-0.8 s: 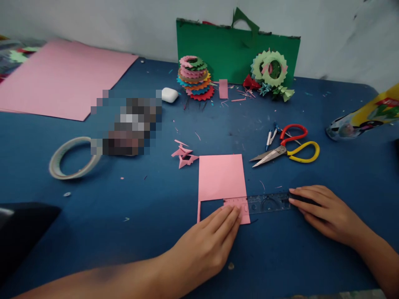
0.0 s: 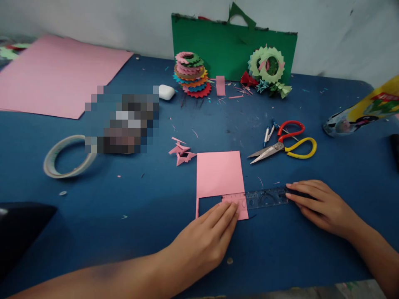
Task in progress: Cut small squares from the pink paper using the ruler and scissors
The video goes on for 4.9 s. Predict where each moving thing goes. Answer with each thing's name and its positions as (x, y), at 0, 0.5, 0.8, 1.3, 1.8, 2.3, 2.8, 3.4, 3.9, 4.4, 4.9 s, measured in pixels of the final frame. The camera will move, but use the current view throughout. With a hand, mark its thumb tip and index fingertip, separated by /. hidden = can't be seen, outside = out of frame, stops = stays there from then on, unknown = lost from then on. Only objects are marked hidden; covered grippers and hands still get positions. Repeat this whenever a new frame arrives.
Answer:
clear plastic ruler: (254, 199) (254, 200) (257, 197) (273, 182) (308, 160) (298, 171) (267, 210) (259, 241) (247, 226) (244, 202) (244, 202)
notched pink paper sheet: (221, 179) (221, 180) (221, 180) (225, 183) (220, 197) (188, 216) (204, 201) (216, 217) (244, 228) (242, 224) (241, 223)
left hand: (226, 232)/(241, 215) (226, 229)/(240, 213) (229, 227)/(242, 213) (216, 174)/(215, 159) (210, 179)/(203, 175) (196, 261)/(196, 245) (179, 186)/(187, 157) (197, 203)/(194, 181) (235, 196)/(228, 192) (225, 204)/(237, 176) (227, 206)/(237, 174)
right hand: (302, 204)/(287, 197) (299, 204)/(286, 195) (297, 203)/(289, 186) (312, 194)/(299, 188) (329, 184)/(318, 171) (323, 193)/(308, 171) (309, 226)/(288, 202) (307, 241)/(283, 224) (285, 231)/(264, 217) (271, 204)/(254, 194) (273, 202)/(255, 195)

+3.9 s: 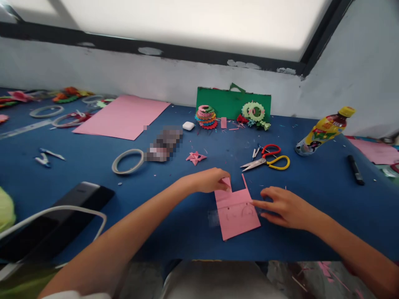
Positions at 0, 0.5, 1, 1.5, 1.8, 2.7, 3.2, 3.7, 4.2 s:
clear plastic ruler: (238, 212) (237, 198) stops
left hand: (230, 189)/(226, 188) (224, 195)/(232, 177) (225, 197)/(232, 176) (225, 196)/(233, 177) (225, 195)/(233, 176) (224, 196)/(233, 176) (224, 196)/(233, 176) (225, 181)/(233, 175) (224, 193)/(233, 175)
right hand: (265, 214)/(250, 204) (257, 199)/(244, 191) (259, 199)/(245, 192) (258, 198)/(245, 192) (257, 199)/(245, 192) (254, 198)/(244, 192) stops

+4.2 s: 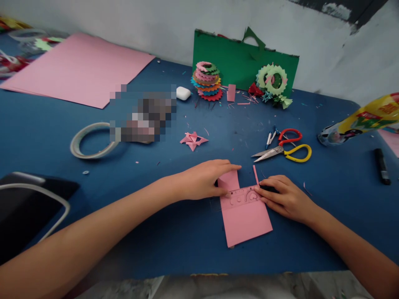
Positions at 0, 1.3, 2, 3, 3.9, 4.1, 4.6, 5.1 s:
left hand: (231, 192)/(243, 168) (231, 192)/(243, 168) (231, 193)/(243, 168) (228, 183)/(240, 172) (227, 190)/(241, 171) (227, 189)/(241, 171) (227, 190)/(241, 171) (230, 175)/(233, 182)
right hand: (265, 199)/(255, 190) (265, 199)/(255, 191) (261, 201)/(253, 194) (243, 221)/(228, 206) stops

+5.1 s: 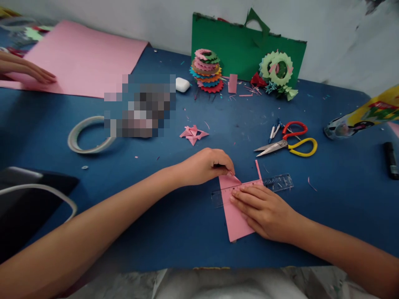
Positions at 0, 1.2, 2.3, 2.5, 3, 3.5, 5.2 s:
clear plastic ruler: (252, 190) (252, 191) (265, 203) stops
red and yellow scissors: (284, 144) (284, 144) (284, 144) (284, 144) (281, 142) (293, 133) hidden
small pink paper square: hidden (204, 171) (240, 178) (237, 172) (221, 151) (221, 151) (234, 181)
small pink paper square: hidden hidden (284, 186) (274, 182) (270, 198) stops
left hand: (232, 170)/(235, 177) (210, 163)/(210, 163) (245, 181)/(242, 170) (242, 176)/(229, 176) (224, 146)/(225, 146) (230, 154)/(225, 155) (238, 189)/(243, 189)
right hand: (244, 215)/(230, 200) (244, 215)/(229, 200) (272, 171)/(264, 176) (263, 173)/(264, 181) (303, 143)/(294, 131) (307, 146)/(308, 134) unknown

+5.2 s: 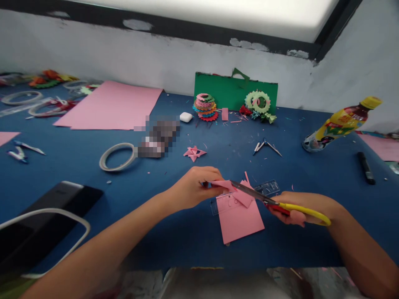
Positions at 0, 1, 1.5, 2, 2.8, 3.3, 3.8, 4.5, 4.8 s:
red and yellow scissors: hidden (258, 206) (257, 204) (251, 208) (256, 208) (255, 208) (252, 207) (273, 169) (277, 169)
small pink paper square: (223, 184) (217, 172) (213, 170) (212, 170) (215, 173) (215, 172) (222, 179) (227, 178) (227, 178)
left hand: (226, 190)/(231, 191) (223, 178)/(219, 182) (219, 177)/(218, 178) (222, 175)/(224, 180) (225, 180)/(227, 186) (225, 178)/(227, 187) (231, 188)/(230, 198) (224, 174)/(218, 154) (249, 196)/(242, 198)

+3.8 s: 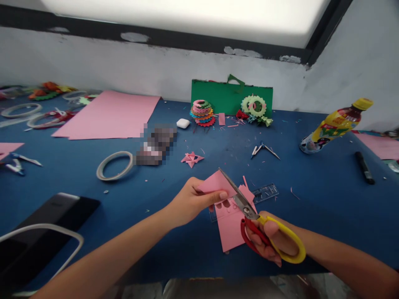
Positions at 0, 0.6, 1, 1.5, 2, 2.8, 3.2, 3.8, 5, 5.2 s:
red and yellow scissors: (249, 213) (269, 173) (273, 173) (256, 203) (254, 201) (250, 219) (256, 208) (255, 206) (266, 180) (261, 183)
small pink paper square: (246, 195) (246, 195) (244, 198) (211, 156) (213, 160) (211, 174) (214, 172) (219, 177) (219, 174) (216, 174)
left hand: (228, 194)/(227, 204) (221, 179)/(215, 159) (247, 201)/(241, 203) (207, 156)/(210, 158) (212, 162)/(212, 166) (214, 173)/(219, 175) (222, 177)/(222, 182) (229, 185)/(228, 186) (222, 178)/(226, 184) (218, 181)/(220, 189)
right hand: (266, 223)/(254, 241) (287, 175)/(266, 195) (294, 181)/(269, 197) (264, 214)/(254, 227) (270, 208)/(253, 224) (246, 224)/(245, 236) (265, 220)/(254, 231) (284, 220)/(253, 234) (261, 192)/(263, 192) (254, 197)/(268, 186)

